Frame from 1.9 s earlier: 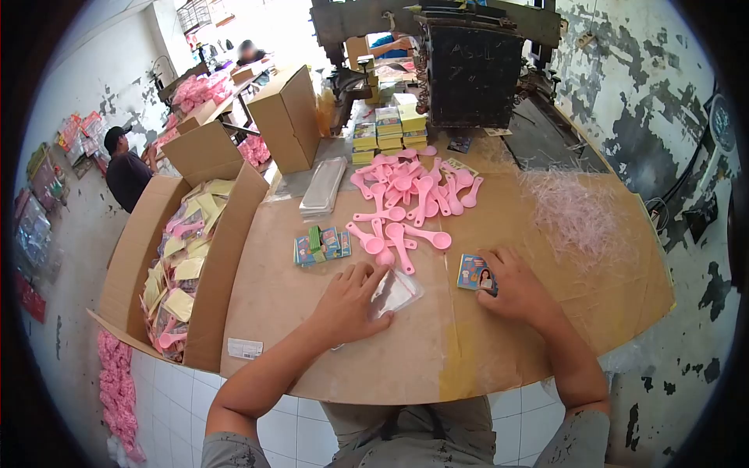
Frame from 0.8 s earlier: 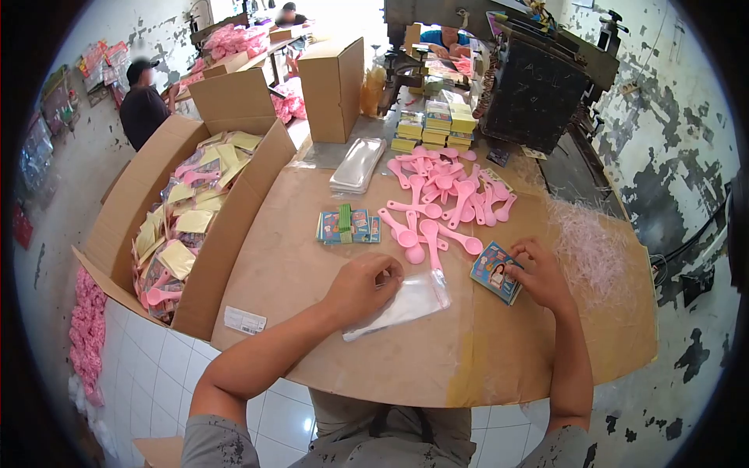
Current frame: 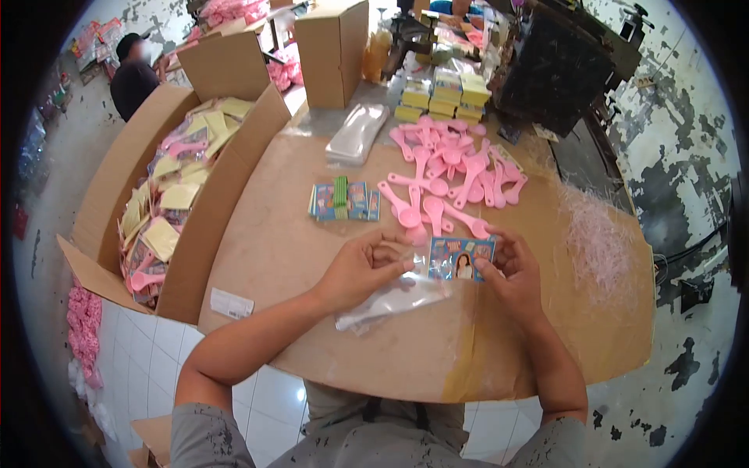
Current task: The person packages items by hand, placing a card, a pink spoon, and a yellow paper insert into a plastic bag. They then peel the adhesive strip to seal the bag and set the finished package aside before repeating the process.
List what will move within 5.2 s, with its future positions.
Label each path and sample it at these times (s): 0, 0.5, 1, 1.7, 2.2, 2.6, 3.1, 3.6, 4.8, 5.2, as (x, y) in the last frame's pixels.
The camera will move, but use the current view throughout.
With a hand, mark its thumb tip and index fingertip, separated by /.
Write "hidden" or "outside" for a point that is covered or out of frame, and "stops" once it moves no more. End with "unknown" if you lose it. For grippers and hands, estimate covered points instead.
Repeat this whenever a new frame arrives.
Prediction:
blue picture card with yellow back: (461, 260) (451, 269) (403, 304) (400, 288) (405, 297) (406, 302) (402, 300) (396, 300) (405, 310) (393, 313)
clear plastic bag: (392, 292) (389, 294) (395, 306) (394, 292) (398, 302) (398, 307) (392, 306) (391, 303) (405, 302) (395, 304)
pink plastic spoon: (468, 221) (468, 221) (468, 221) (473, 195) (444, 241) (442, 246) (448, 244) (446, 249) (426, 272) (420, 291)
left hand: (409, 267)/(410, 249) (412, 269)/(416, 247) (417, 285)/(427, 260) (412, 266)/(419, 246) (413, 270)/(421, 255) (415, 271)/(422, 258) (411, 271)/(419, 257) (413, 266)/(420, 258) (406, 277)/(424, 255) (404, 268)/(415, 245)
right hand: (478, 261)/(483, 232) (470, 269)/(477, 240) (446, 291)/(443, 279) (480, 220)/(475, 194) (445, 249)/(463, 193) (448, 246)/(471, 201) (457, 242)/(475, 203) (453, 250)/(475, 210) (437, 263)/(432, 253) (425, 253)/(422, 238)

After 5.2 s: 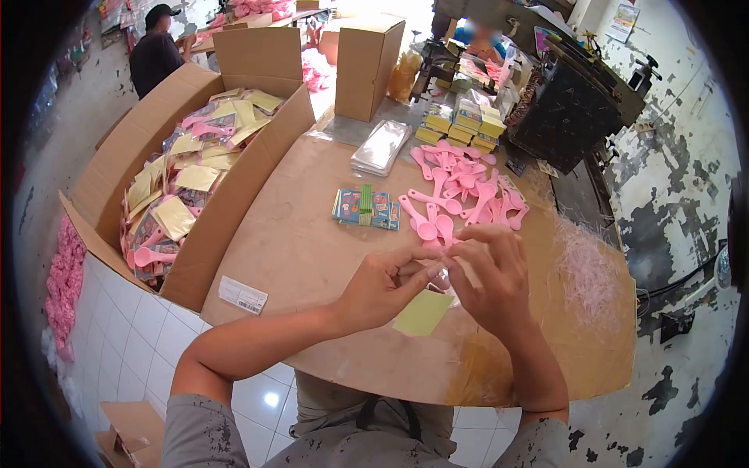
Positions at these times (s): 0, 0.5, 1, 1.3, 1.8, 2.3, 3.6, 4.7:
blue picture card with yellow back: (421, 312) (418, 321) (428, 308) (429, 302) (434, 300) (441, 293) (443, 300) hidden
clear plastic bag: (425, 304) (424, 311) (430, 301) (431, 298) (436, 296) (441, 293) (444, 299) hidden
pink plastic spoon: (442, 297) (433, 316) (423, 335) (421, 332) (428, 324) (434, 317) (438, 330) hidden
left hand: (435, 273)/(444, 255) (435, 289)/(442, 260) (433, 269)/(436, 244) (432, 259)/(435, 246) (433, 272)/(440, 267) (431, 268)/(437, 264) (428, 281)/(436, 270) (398, 216)/(400, 204)
right hand: (456, 261)/(458, 247) (464, 246)/(469, 234) (611, 281)/(610, 264) (603, 276)/(603, 257) (572, 258)/(574, 240) (459, 280)/(454, 266) (467, 285)/(462, 272) (453, 374)/(458, 365)

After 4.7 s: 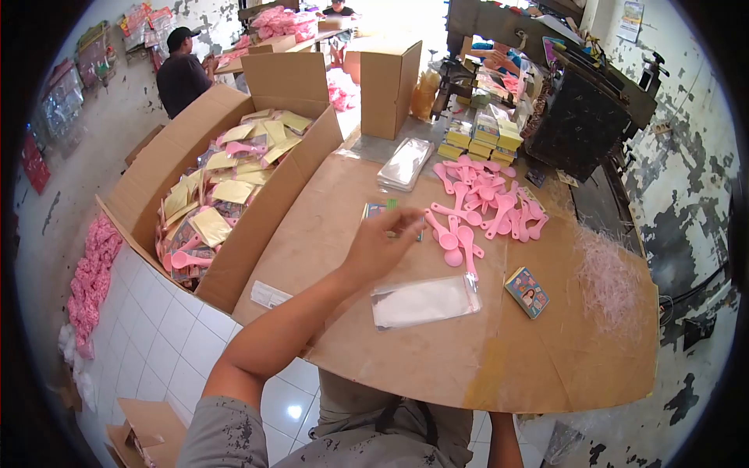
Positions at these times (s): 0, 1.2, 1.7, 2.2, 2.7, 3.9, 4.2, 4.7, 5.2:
small stack of blue picture cards: (527, 294) (527, 294) (527, 294) (527, 294) (527, 294) (530, 285) (530, 280) (533, 276) (526, 277)
left hand: (419, 226)/(421, 215) (412, 230)/(416, 214) (424, 259)/(433, 246) (433, 273)/(442, 258) (444, 280)/(449, 257) (441, 289)/(445, 268) (441, 289)/(446, 268) (442, 291)/(444, 275) (441, 289)/(445, 276)
right hand: (475, 383)/(479, 373) (471, 340)/(476, 328) (473, 349)/(478, 337) (476, 359)/(480, 346) (514, 463)/(505, 458) (527, 292)/(536, 278) (518, 310)/(537, 265) (524, 305)/(537, 269) (511, 312)/(523, 273)

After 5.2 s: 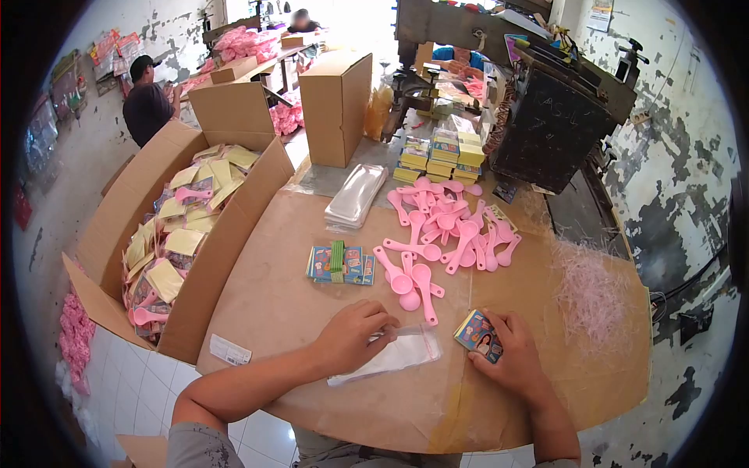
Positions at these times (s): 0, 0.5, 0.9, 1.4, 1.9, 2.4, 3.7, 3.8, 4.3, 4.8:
blue picture card with yellow back: (481, 336) (484, 335) (487, 333) (479, 332) (457, 343) (434, 364) (397, 391) (399, 387) (392, 397) (392, 392)
clear plastic bag: (390, 355) (390, 355) (391, 353) (393, 352) (387, 357) (382, 377) (398, 388) stops
left hand: (392, 339)/(396, 326) (389, 335)/(390, 329) (391, 340)/(391, 331) (391, 334)/(401, 329) (404, 351)/(407, 352) (410, 365)/(414, 357) (419, 382)/(428, 362) (417, 381)/(426, 364) (410, 389)/(423, 371) (412, 381)/(422, 364)
right hand: (476, 356)/(488, 313) (492, 338)/(500, 320) (498, 331)/(508, 316) (489, 344)/(491, 334) (474, 352)/(486, 325) (457, 368)/(459, 342) (437, 391)/(427, 379) (438, 387)/(428, 375) (433, 398)/(421, 384) (449, 380)/(446, 372)

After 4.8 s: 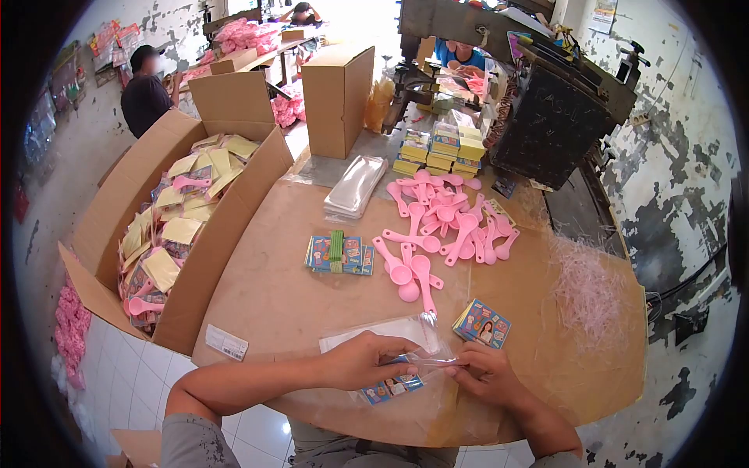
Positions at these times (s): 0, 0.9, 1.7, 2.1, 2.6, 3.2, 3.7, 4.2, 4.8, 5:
blue picture card with yellow back: (391, 384) (386, 372) (379, 348) (374, 331) (382, 341) (374, 376) (369, 380) (369, 374) (369, 371) (365, 369)
clear plastic bag: (398, 378) (393, 368) (381, 347) (375, 329) (383, 341) (384, 364) (384, 366) (383, 360) (384, 354) (382, 352)
pink plastic spoon: (423, 280) (423, 280) (423, 280) (431, 276) (434, 310) (384, 362) (378, 362) (375, 358) (374, 354) (370, 352)
left hand: (412, 373)/(422, 356) (411, 368)/(419, 353) (399, 334)/(405, 315) (389, 310)/(394, 289) (399, 323)/(407, 302) (404, 345)/(419, 337) (402, 347)/(418, 341) (402, 342)/(415, 335) (398, 333)/(410, 335) (395, 330)/(406, 332)
right hand: (449, 372)/(445, 364) (463, 359)/(462, 353) (454, 306)/(458, 293) (436, 290)/(440, 283) (450, 312)/(446, 304) (438, 338)/(379, 318) (425, 337)/(412, 325) (437, 300)/(503, 281) (435, 284)/(467, 245) (443, 270)/(474, 226)

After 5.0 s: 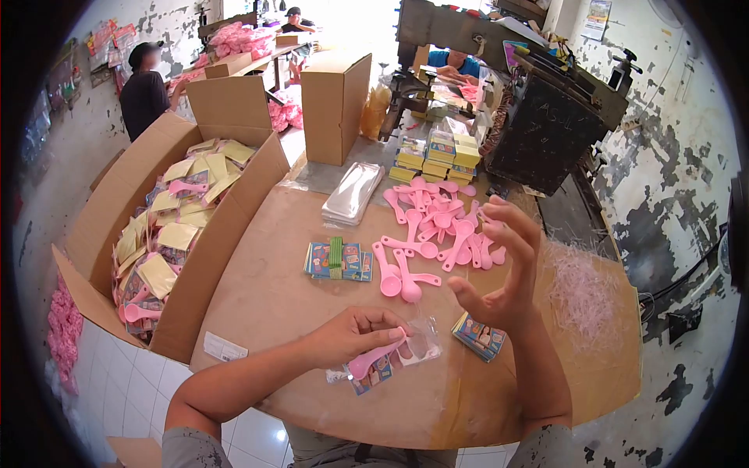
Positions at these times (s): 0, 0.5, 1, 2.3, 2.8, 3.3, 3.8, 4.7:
blue picture card with yellow back: (370, 373) (367, 380) hidden (374, 375) (375, 375) (369, 377) (378, 351) (394, 354)
clear plastic bag: (386, 357) (381, 365) (407, 351) (393, 357) (392, 361) (388, 362) (386, 339) (396, 346)
pink plastic spoon: (374, 357) (372, 364) (408, 352) (395, 353) (397, 355) (396, 356) (395, 323) (407, 326)
left hand: (399, 335)/(409, 336) (396, 344)/(412, 339) (409, 361)/(422, 337) (400, 335)/(410, 310) (397, 337)/(401, 301) (400, 338)/(403, 309) (389, 308)/(402, 304) (394, 311)/(406, 311)
right hand: (448, 274)/(480, 232) (410, 356)/(400, 347) (418, 346)/(416, 333) (424, 293)/(426, 277) (406, 313)/(407, 301) (421, 302)/(424, 293) (616, 290)/(619, 272) (417, 326)/(412, 313)

